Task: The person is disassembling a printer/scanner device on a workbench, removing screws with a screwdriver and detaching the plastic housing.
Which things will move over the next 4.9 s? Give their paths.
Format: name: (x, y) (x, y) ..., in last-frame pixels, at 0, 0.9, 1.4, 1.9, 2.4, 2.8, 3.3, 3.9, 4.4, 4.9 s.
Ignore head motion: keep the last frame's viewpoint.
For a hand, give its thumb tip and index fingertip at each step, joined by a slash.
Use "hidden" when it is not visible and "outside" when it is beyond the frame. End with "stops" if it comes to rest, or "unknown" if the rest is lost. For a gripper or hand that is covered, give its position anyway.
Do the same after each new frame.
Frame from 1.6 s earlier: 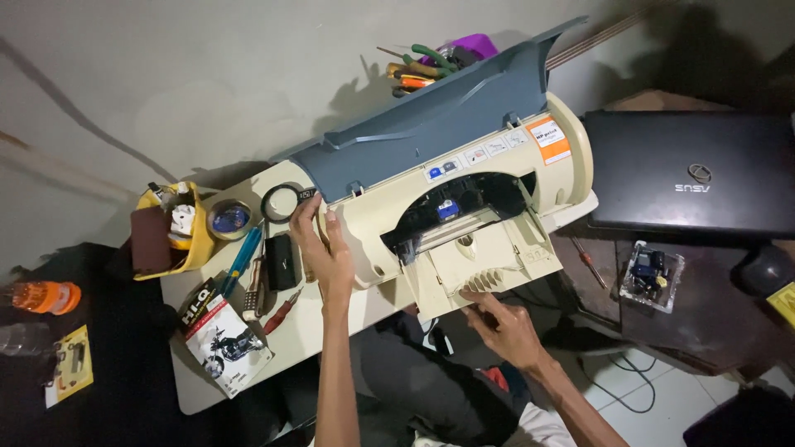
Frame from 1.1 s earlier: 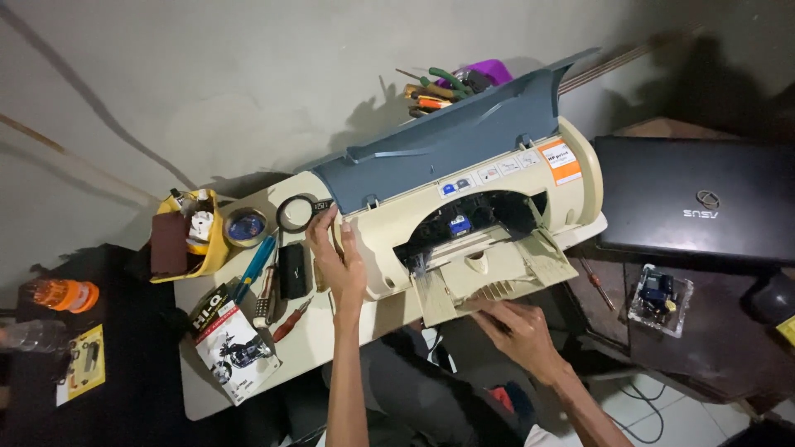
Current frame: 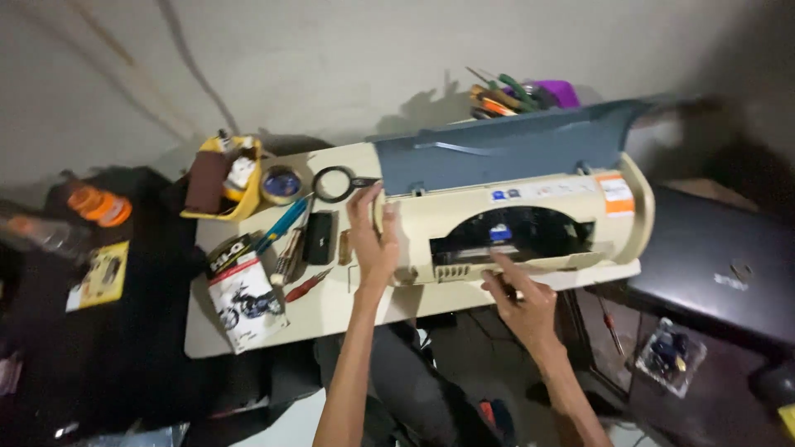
beige printer with blue-gray lid: (509, 223) (511, 227) (514, 226) (516, 229) (518, 227) (511, 220) (512, 220) (512, 224) (571, 256) (608, 267)
left hand: (388, 205)/(380, 187) (387, 204)/(381, 186) (391, 206)/(380, 188) (392, 208)/(382, 189) (362, 218)/(367, 195) (380, 212)/(376, 200) (383, 210)/(381, 205) (384, 207)/(381, 201) (413, 188)/(419, 199) (443, 194)/(442, 169)
right hand: (486, 274)/(488, 257) (517, 217)/(519, 198) (538, 138)/(547, 90) (560, 137)/(545, 102) (566, 206)/(551, 181) (535, 263)/(533, 255) (634, 226)/(661, 206) (671, 223)/(638, 228) (629, 310)/(668, 292) (619, 347)/(648, 297)

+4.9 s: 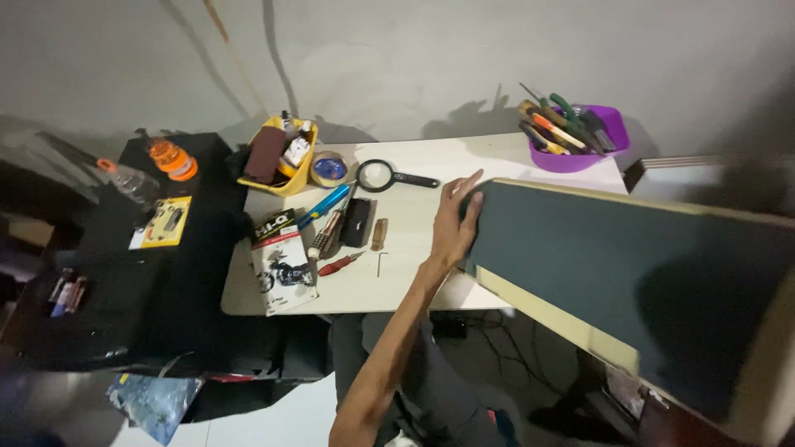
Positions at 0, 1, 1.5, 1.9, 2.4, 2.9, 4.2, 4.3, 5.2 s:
beige printer with blue-gray lid: (634, 286) (518, 138) (525, 128) (508, 129) (496, 136) (490, 124) (481, 116) (480, 103) (475, 110)
left hand: (480, 196)/(482, 173) (491, 204)/(450, 133) (511, 183)/(452, 113) (500, 169)/(439, 113) (466, 175)/(439, 126) (458, 143)/(423, 99) (453, 111)/(447, 96) (445, 115)/(436, 91) (444, 104)/(453, 90)
right hand: (634, 366)/(669, 323) (589, 191)/(673, 138) (542, 184)/(566, 142) (542, 160)/(566, 122) (535, 160)/(557, 125) (529, 126)/(552, 102) (524, 106)/(542, 90) (521, 104)/(542, 94) (520, 105)/(539, 87)

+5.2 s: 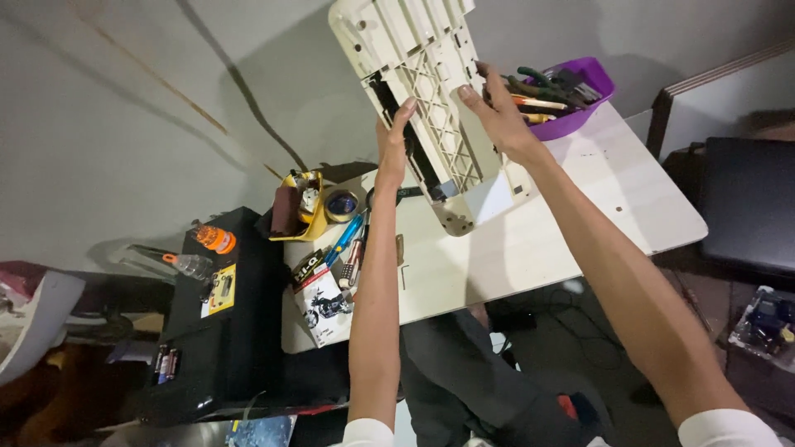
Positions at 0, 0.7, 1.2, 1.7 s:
beige printer with blue-gray lid: (432, 106) (435, 104) (430, 115) (402, 129)
left hand: (402, 111)/(414, 95) (408, 108)/(409, 99) (433, 140)/(413, 124) (385, 162)/(399, 147)
right hand: (462, 88)/(484, 63) (460, 100)/(476, 67) (458, 110)/(469, 67) (472, 170)/(490, 111)

